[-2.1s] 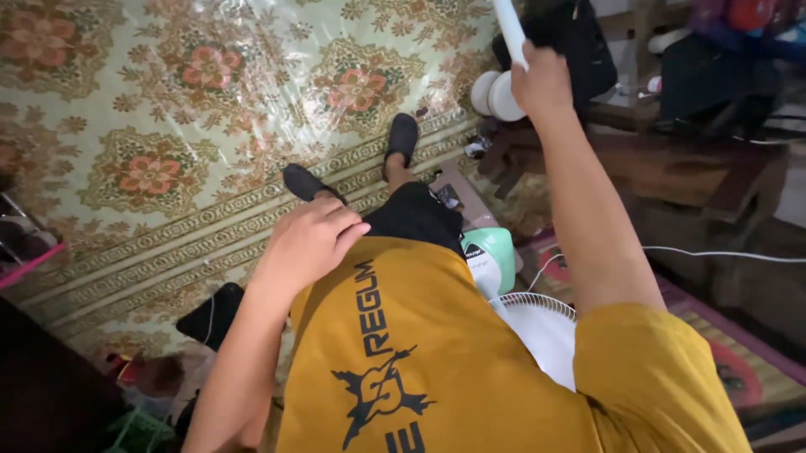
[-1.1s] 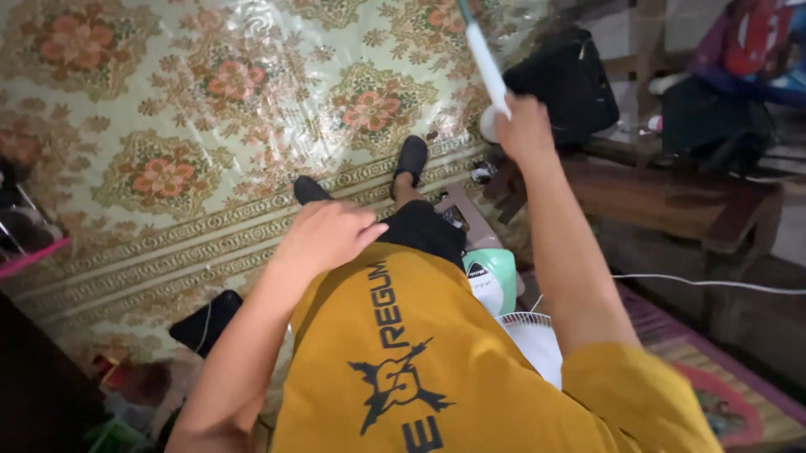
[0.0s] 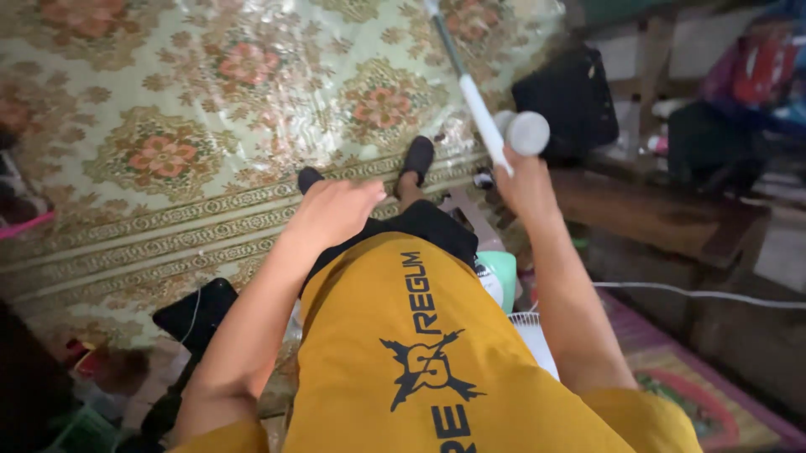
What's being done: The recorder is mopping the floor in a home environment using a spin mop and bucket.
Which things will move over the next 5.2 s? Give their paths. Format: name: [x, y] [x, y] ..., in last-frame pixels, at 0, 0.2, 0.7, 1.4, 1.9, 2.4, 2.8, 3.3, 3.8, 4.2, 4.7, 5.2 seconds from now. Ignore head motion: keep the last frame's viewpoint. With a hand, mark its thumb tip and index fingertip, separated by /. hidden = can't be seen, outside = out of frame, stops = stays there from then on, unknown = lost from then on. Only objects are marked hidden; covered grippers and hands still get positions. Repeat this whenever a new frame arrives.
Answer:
spin mop with white handle: [457, 60] [447, 37] [431, 201] [366, 12] [392, 188] [317, 28] [290, 27] [314, 119] [326, 172] outside [301, 215] [244, 76]
left hand: [380, 197]/[373, 197] [357, 193]/[351, 195] [340, 181]/[332, 184] [240, 259]/[241, 258] [246, 199]/[244, 200] [288, 226]/[285, 225] [307, 216]/[308, 209] [335, 251]/[317, 229] [354, 298]/[340, 280] [273, 83]/[270, 67] [332, 358]/[323, 340] [271, 201]/[268, 200]
right hand: [500, 163]/[503, 146] [485, 132]/[492, 118] [523, 339]/[530, 317] [378, 20]/[385, 32] [497, 304]/[507, 284] [386, 126]/[394, 124] [316, 145]/[322, 120] [413, 134]/[399, 121] [450, 134]/[436, 127] [490, 134]/[482, 125] [417, 121]/[404, 108] [405, 129]/[391, 113]

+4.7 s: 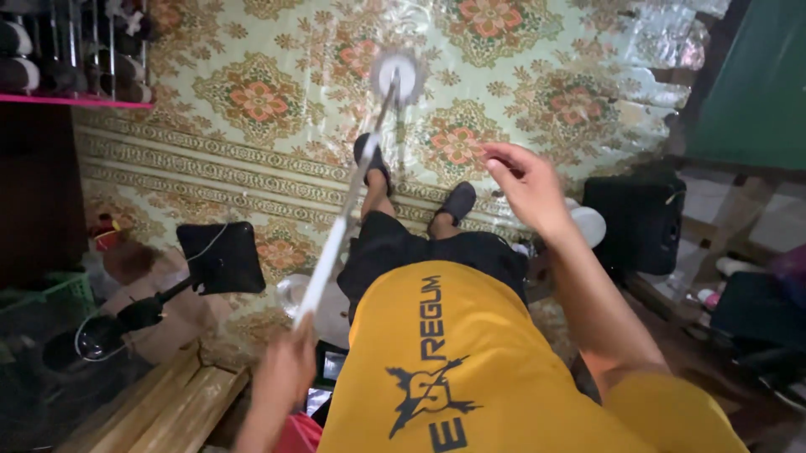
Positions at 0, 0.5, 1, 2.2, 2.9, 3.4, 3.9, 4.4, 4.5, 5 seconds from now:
spin mop with white handle: [350, 199] [365, 63] [357, 29] outside [249, 179] outside [197, 125] [193, 103] [183, 46] [182, 3]
left hand: [312, 336]/[312, 316] [332, 174]/[330, 173] [319, 148]/[318, 132] [249, 45]/[252, 42] [205, 322]/[208, 299] [195, 50]/[196, 33] [149, 252]/[155, 234] [161, 228]/[163, 209] [166, 159]/[167, 142] [159, 114]/[163, 95]
right hand: [491, 164]/[485, 148] [478, 166]/[472, 147] [513, 187]/[515, 170] [381, 160]/[390, 143] [338, 142]/[338, 123] [350, 175]/[356, 156] [241, 124]/[241, 107] [249, 151]/[256, 138] [290, 168]/[301, 166] [345, 232]/[354, 231]

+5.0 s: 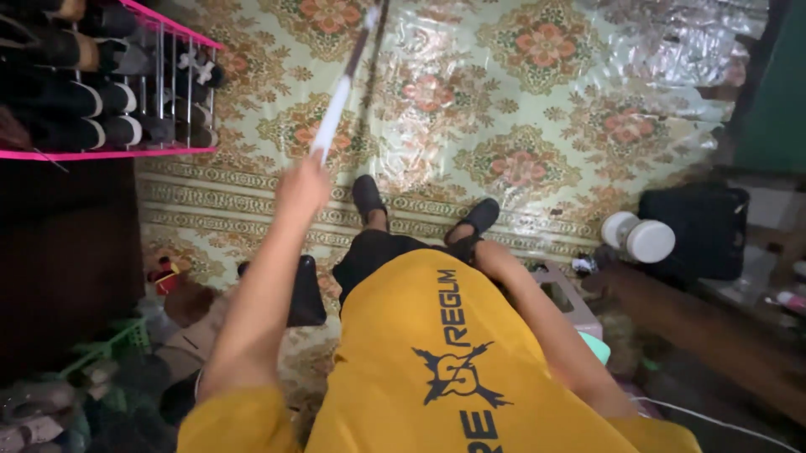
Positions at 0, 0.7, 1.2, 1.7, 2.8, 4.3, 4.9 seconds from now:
spin mop with white handle: [351, 65] [330, 96] [316, 59] [337, 201] [414, 149] [362, 189] [275, 80]
left hand: [323, 168]/[321, 149] [323, 204]/[319, 191] [312, 154]/[311, 148] [341, 336]/[334, 314] [419, 249]/[416, 238] [298, 215]/[295, 206] [303, 289]/[295, 273]
right hand: [471, 263]/[475, 260] [477, 263]/[486, 254] [482, 226]/[484, 222] [465, 224]/[471, 219] [468, 243]/[460, 219] [456, 302]/[461, 279] [342, 136]/[345, 134]

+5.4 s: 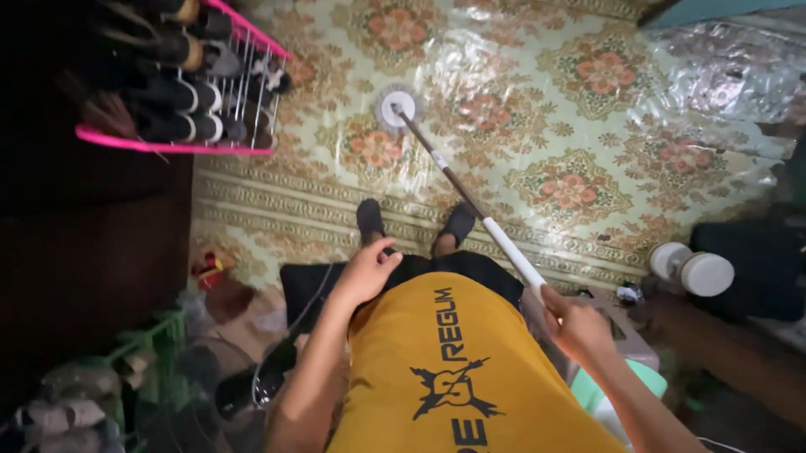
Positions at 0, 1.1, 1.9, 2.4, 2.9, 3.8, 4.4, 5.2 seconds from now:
spin mop with white handle: [465, 194] [495, 235] [428, 202] [482, 230] [468, 205] [434, 101] [425, 8] [483, 26]
left hand: [399, 257]/[394, 241] [283, 232]/[286, 214] [316, 247]/[315, 230] [354, 242]/[353, 225] [419, 241]/[416, 222] [454, 227]/[446, 212] [445, 140]/[438, 134] [517, 130]/[510, 123]
right hand: [549, 311]/[544, 287] [589, 339]/[630, 345] [527, 282]/[555, 288] [598, 308]/[628, 310] [560, 263]/[584, 268] [490, 185]/[489, 169] [513, 61]/[516, 44] [503, 129]/[512, 122]

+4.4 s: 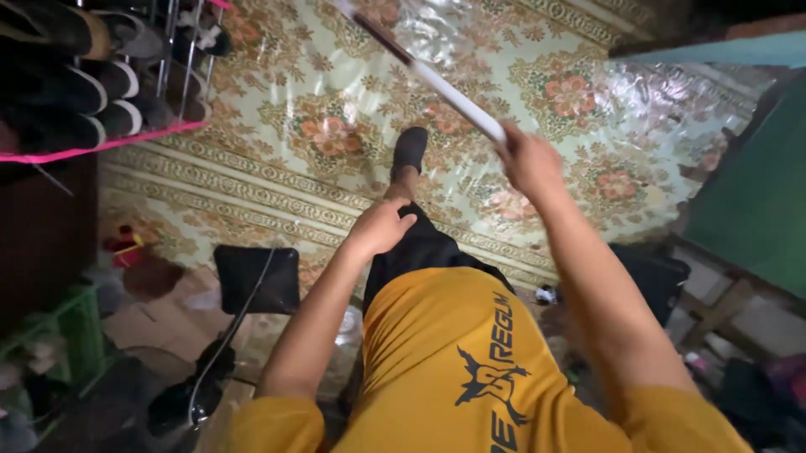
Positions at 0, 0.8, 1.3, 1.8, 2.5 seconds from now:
spin mop with white handle: [411, 62] [471, 98] [448, 231] [471, 98] [456, 255]
left hand: [415, 216]/[407, 200] [487, 212]/[481, 195] [433, 346]/[427, 311] [431, 194]/[430, 179] [416, 375]/[400, 344]
right hand: [496, 148]/[501, 124] [474, 207]/[483, 195] [537, 309]/[535, 281] [619, 306]/[621, 280] [572, 296]/[569, 275]

